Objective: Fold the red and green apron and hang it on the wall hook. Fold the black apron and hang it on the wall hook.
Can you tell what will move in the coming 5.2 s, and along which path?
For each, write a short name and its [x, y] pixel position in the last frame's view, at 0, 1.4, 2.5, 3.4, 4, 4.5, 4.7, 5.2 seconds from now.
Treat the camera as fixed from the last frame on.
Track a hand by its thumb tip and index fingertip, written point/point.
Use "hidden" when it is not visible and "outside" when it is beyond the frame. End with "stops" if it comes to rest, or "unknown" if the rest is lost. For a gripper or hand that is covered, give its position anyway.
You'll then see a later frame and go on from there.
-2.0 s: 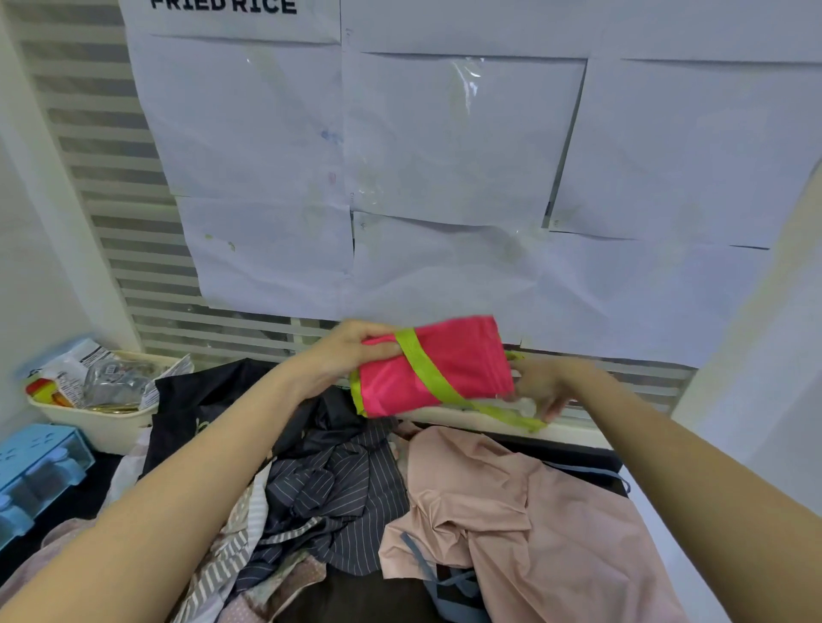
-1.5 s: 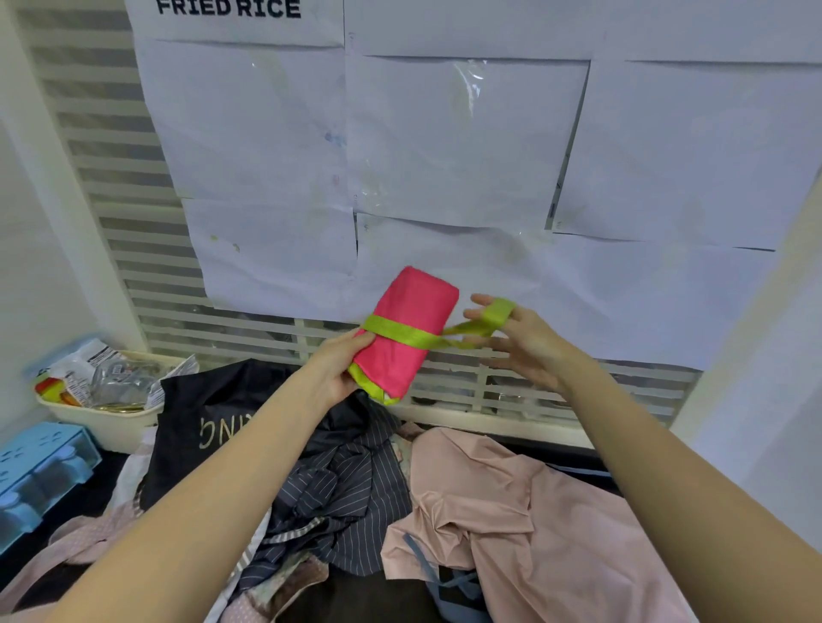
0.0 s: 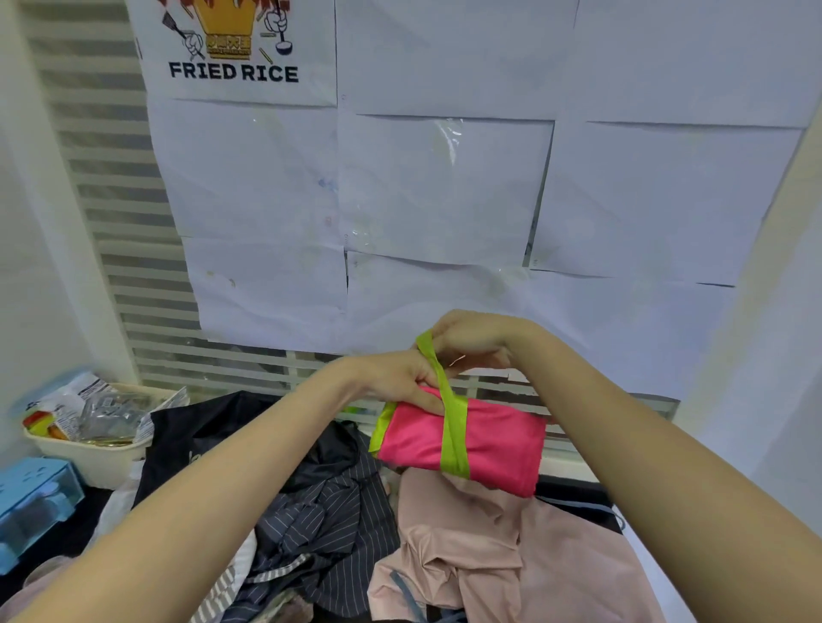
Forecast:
red and green apron: [459, 441] outside outside outside hidden hidden hidden hidden
black apron with gold print: [199, 430] [199, 430] [199, 430] [199, 430] [199, 430] [250, 420] [255, 443] [297, 416]
left hand: [443, 407]/[453, 406] outside outside outside [324, 476]/[331, 448] [270, 473]/[263, 476] [294, 375]/[282, 382] [311, 286]/[298, 296]
right hand: [426, 357]/[414, 364] outside outside outside [393, 486]/[393, 474] [340, 498]/[343, 500] [300, 468]/[307, 434] [335, 327]/[338, 327]

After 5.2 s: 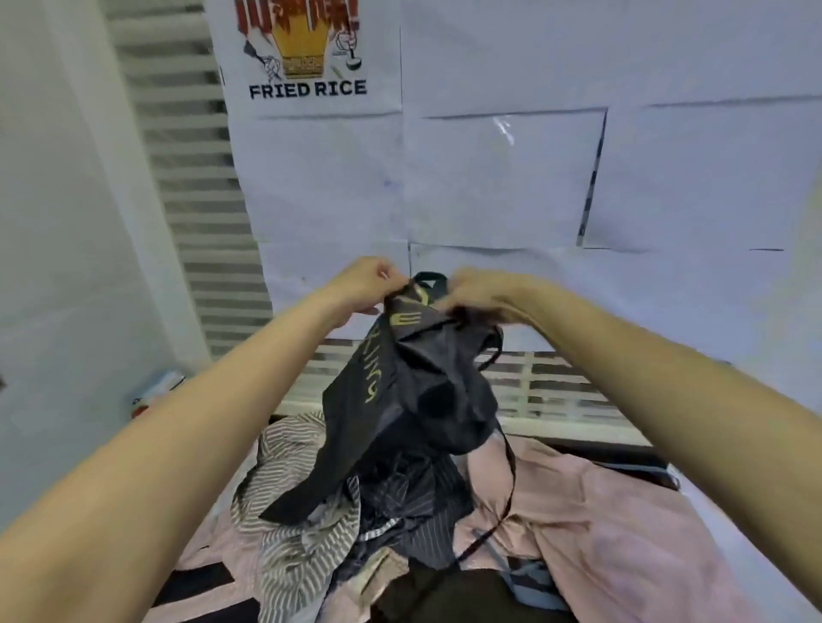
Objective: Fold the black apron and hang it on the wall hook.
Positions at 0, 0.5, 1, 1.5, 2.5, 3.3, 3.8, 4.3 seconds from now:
black apron with gold print: [408, 385] [526, 417] [520, 407] [470, 360] [480, 435] [556, 427] [474, 537] [483, 549]
left hand: [409, 274]/[402, 283] [503, 429]/[485, 368] [414, 275]/[413, 276] [466, 253]/[461, 259] [422, 251]/[427, 259] [430, 434]/[437, 428] [362, 472]/[360, 479] [409, 564]/[435, 537]
right hand: [437, 307]/[447, 305] [524, 321]/[522, 332] [593, 184]/[607, 195] [519, 83]/[518, 102] [676, 308]/[676, 301] unknown

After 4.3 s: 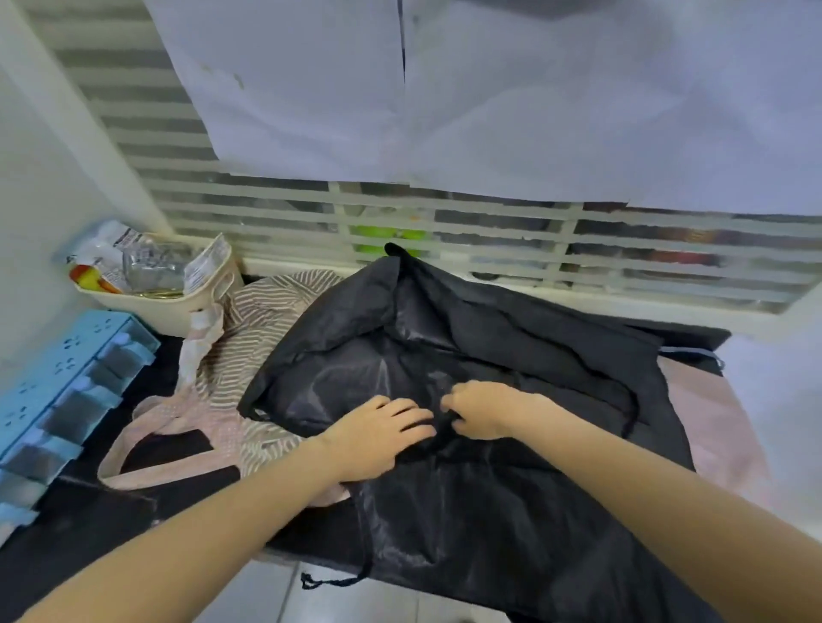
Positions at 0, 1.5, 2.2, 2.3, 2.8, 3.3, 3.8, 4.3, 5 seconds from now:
black apron with gold print: [482, 443] [413, 415] [459, 431] [459, 431] [461, 434] [465, 387] [443, 390] [437, 421] [449, 420]
left hand: [394, 454]/[427, 426] [296, 333]/[289, 295] [361, 513]/[427, 495] [363, 503]/[425, 490] [403, 458]/[397, 466] [397, 431]/[381, 410] [381, 409]/[376, 411] [349, 461]/[347, 448] [422, 415]/[426, 412]
right hand: [456, 418]/[445, 404] [286, 245]/[280, 246] [477, 553]/[479, 501] [486, 607]/[480, 506] [534, 564]/[519, 527] [611, 421]/[596, 415] [460, 450]/[475, 403] [509, 536]/[519, 514] [446, 425]/[426, 428]

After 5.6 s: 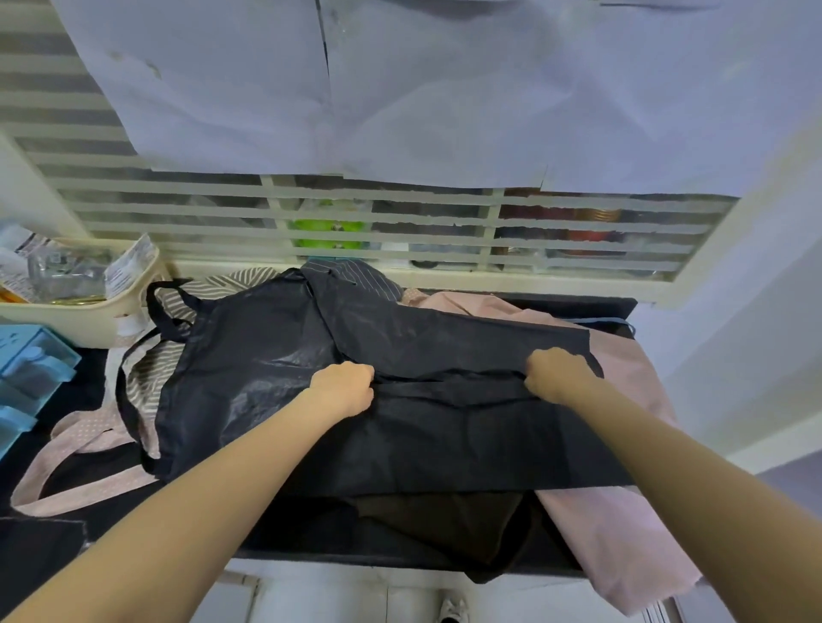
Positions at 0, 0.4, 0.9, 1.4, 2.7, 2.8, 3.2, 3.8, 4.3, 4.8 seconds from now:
black apron with gold print: [405, 398] [405, 401] [420, 393] [414, 410] [437, 395] [434, 394] [414, 393] [404, 391] [394, 396] [418, 407]
left hand: [369, 379]/[367, 375] [387, 370]/[407, 343] [375, 360]/[389, 343] [414, 378]/[430, 360] [453, 292]/[451, 292] [441, 292]/[441, 291] [350, 277]/[346, 279] [267, 265]/[256, 274] [318, 263]/[322, 247] [369, 309]/[371, 296]
right hand: [534, 370]/[534, 371] [510, 374]/[504, 373] [514, 361]/[520, 372] [540, 375]/[549, 360] [463, 307]/[454, 297] [468, 301]/[458, 302] [458, 312]/[452, 308] [395, 304]/[398, 301] [392, 301]/[389, 294] [507, 329]/[492, 305]

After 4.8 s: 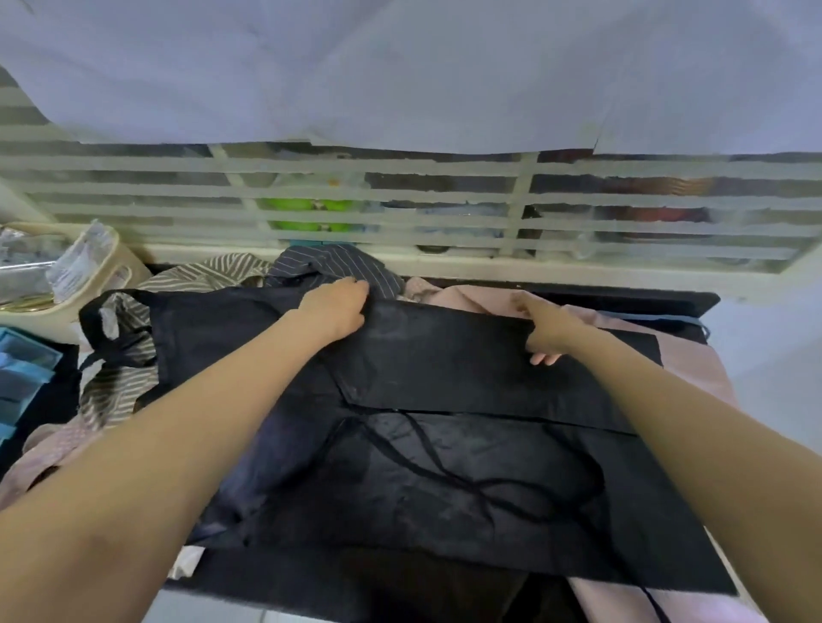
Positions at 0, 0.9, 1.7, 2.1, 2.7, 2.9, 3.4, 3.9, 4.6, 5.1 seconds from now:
black apron with gold print: [417, 430] [408, 419] [429, 424] [434, 427] [428, 419] [402, 450] [403, 469] [416, 476] [384, 443] [418, 401]
left hand: [358, 313]/[363, 293] [422, 458]/[425, 439] [415, 332]/[424, 315] [378, 304]/[393, 283] [292, 279]/[305, 255] [253, 322]/[268, 294] [279, 483]/[302, 437] [242, 398]/[256, 383] [132, 367]/[132, 371] [260, 412]/[279, 364]
right hand: [534, 340]/[517, 303] [547, 491]/[540, 475] [586, 344]/[572, 332] [566, 332]/[551, 302] [639, 355]/[627, 341] [665, 407]/[651, 380] [547, 463]/[528, 419] [406, 424]/[410, 408] [326, 368]/[316, 372] [324, 429]/[339, 390]

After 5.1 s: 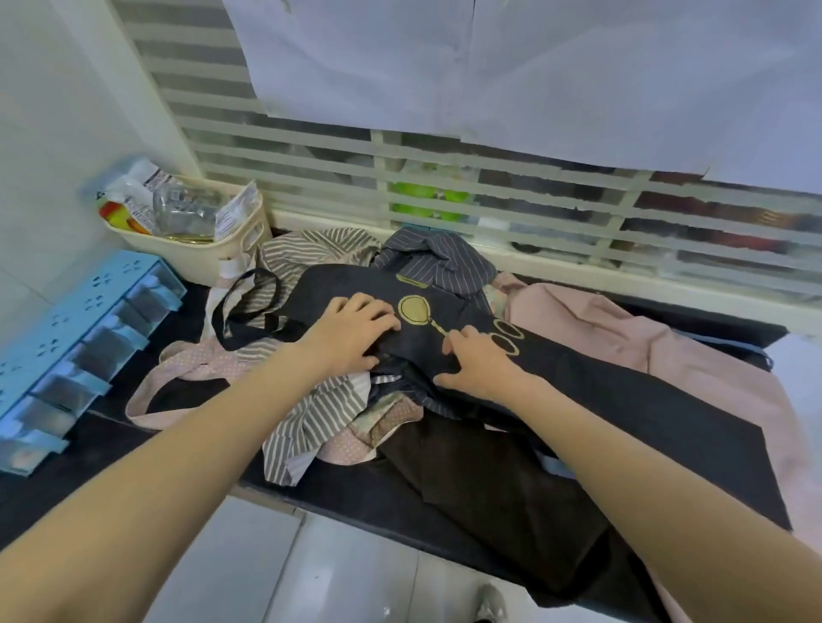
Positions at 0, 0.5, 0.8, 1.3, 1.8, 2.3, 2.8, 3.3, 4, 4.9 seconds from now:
black apron with gold print: [520, 366] [519, 367] [525, 366] [516, 369] [513, 374] [511, 373] [511, 373] [506, 374] [516, 384] [506, 398]
left hand: [383, 354]/[402, 318] [354, 348]/[356, 326] [315, 361]/[333, 344] [284, 358]/[311, 336] [337, 314]/[344, 309] [327, 317]/[322, 330] [325, 277]/[327, 278] [274, 323]/[256, 277] [502, 425]/[523, 396] [496, 449]/[500, 429]
right hand: [433, 378]/[445, 350] [435, 376]/[432, 355] [421, 376]/[430, 360] [392, 349]/[396, 346] [381, 364]/[403, 370] [384, 364]/[397, 370] [389, 354]/[404, 363] [384, 380]/[391, 367] [604, 483]/[605, 456] [594, 495]/[614, 493]

